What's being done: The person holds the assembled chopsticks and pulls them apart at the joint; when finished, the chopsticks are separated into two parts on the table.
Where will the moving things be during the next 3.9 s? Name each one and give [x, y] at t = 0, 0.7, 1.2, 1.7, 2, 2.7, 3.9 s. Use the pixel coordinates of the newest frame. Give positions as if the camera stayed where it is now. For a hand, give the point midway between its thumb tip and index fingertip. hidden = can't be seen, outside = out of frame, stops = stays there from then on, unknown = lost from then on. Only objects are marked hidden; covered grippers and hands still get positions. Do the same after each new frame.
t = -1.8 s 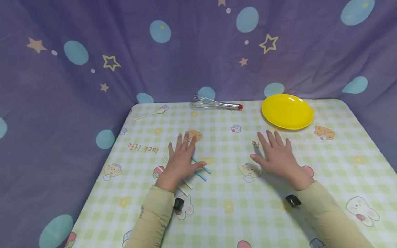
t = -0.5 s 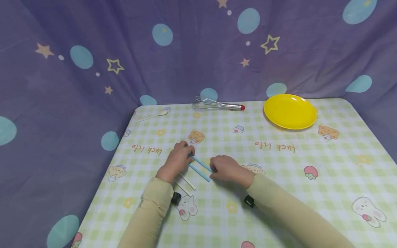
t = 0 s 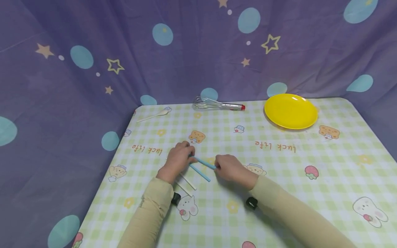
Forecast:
blue chopstick tip half: [197, 160] [209, 157] [219, 159] [222, 160] [222, 159] [221, 151] [238, 141]
blue chopstick handle half: [212, 167] [228, 159] [238, 159] [242, 160] [244, 159] [252, 156] [249, 169]
left hand: [190, 158] [204, 159] [219, 160] [227, 160] [229, 160] [221, 149] [232, 141]
right hand: [211, 169] [228, 160] [229, 161] [229, 160] [231, 160] [244, 156] [249, 171]

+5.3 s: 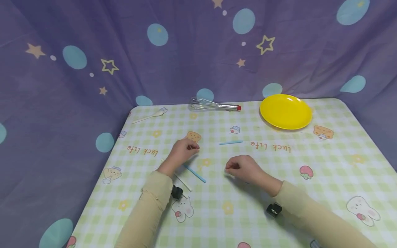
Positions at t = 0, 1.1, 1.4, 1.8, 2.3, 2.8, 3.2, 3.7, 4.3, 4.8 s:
blue chopstick tip half: hidden [182, 162] [184, 163] [191, 164] [199, 164] [210, 163] [218, 164] [222, 164] stops
blue chopstick handle half: [197, 175] [197, 172] [201, 171] [208, 168] [218, 164] [230, 162] [237, 164] [241, 164] stops
left hand: [195, 149] [180, 163] [181, 164] [184, 164] [193, 164] [205, 164] [216, 164] [225, 164] stops
right hand: [222, 171] [201, 178] [203, 175] [209, 169] [218, 165] [230, 163] stops

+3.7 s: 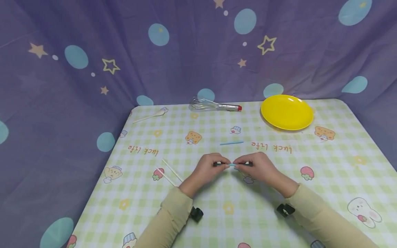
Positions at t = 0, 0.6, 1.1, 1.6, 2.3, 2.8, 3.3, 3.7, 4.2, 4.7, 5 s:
blue chopstick tip half: [222, 165] [224, 164] [224, 164] [223, 164] [221, 161] [218, 153] [219, 148] [224, 147] [230, 147] stops
blue chopstick handle half: [242, 165] [244, 164] [243, 164] [244, 164] [246, 163] [249, 157] [249, 156] [249, 156] [247, 162] [247, 166] [247, 168]
left hand: [226, 165] [228, 164] [227, 163] [227, 164] [223, 161] [217, 152] [212, 150] [216, 149] [218, 147] stops
right hand: [229, 165] [232, 165] [231, 165] [231, 165] [234, 163] [240, 157] [247, 157] [249, 155] [250, 162] [251, 168] [249, 169]

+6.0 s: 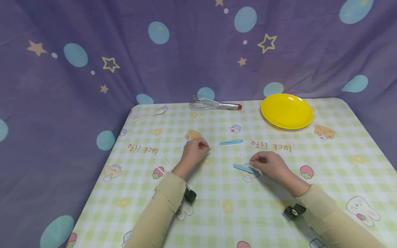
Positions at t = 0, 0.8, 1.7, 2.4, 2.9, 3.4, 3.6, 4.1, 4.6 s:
white chopstick tip half: [168, 164] hidden [173, 167] [175, 168] [191, 165] [209, 166] [214, 166] [220, 168] [219, 168]
white chopstick handle half: [188, 187] [188, 187] [179, 181] [183, 176] [200, 168] [223, 167] [232, 167] [237, 169] [237, 167]
left hand: [204, 148] [170, 158] [167, 165] [170, 169] [184, 166] [205, 167] [213, 167] [222, 168] [222, 168]
right hand: [246, 163] [212, 175] [187, 186] [196, 174] [211, 164] [228, 164] [228, 165] stops

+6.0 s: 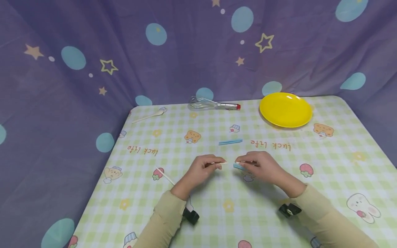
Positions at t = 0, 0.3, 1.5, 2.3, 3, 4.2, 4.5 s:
white chopstick tip half: [218, 163] [216, 160] [227, 146] [231, 144] stops
left hand: [220, 163] [217, 159] [218, 148] [223, 145] [222, 144] [180, 156] [167, 165]
right hand: [233, 163] [239, 160] [246, 162] [247, 166] [244, 166] [217, 169] [201, 179]

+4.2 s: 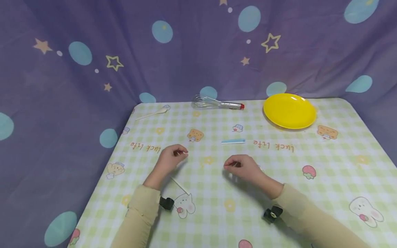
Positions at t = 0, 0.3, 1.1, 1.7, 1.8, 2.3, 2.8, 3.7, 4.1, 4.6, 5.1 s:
white chopstick tip half: [168, 172] [168, 172] [170, 174] [173, 172] [178, 172] [194, 166] [209, 166] [218, 166] stops
white chopstick handle half: [181, 187] [181, 187] [186, 185] [192, 176] [197, 174] [214, 165] [230, 166] [239, 166] stops
left hand: [183, 154] [170, 162] [165, 173] [170, 173] [172, 172] [188, 167] [209, 167] [220, 167] stops
right hand: [220, 168] [204, 177] [187, 191] [193, 178] [195, 175] [214, 166] [219, 168] [226, 167] stops

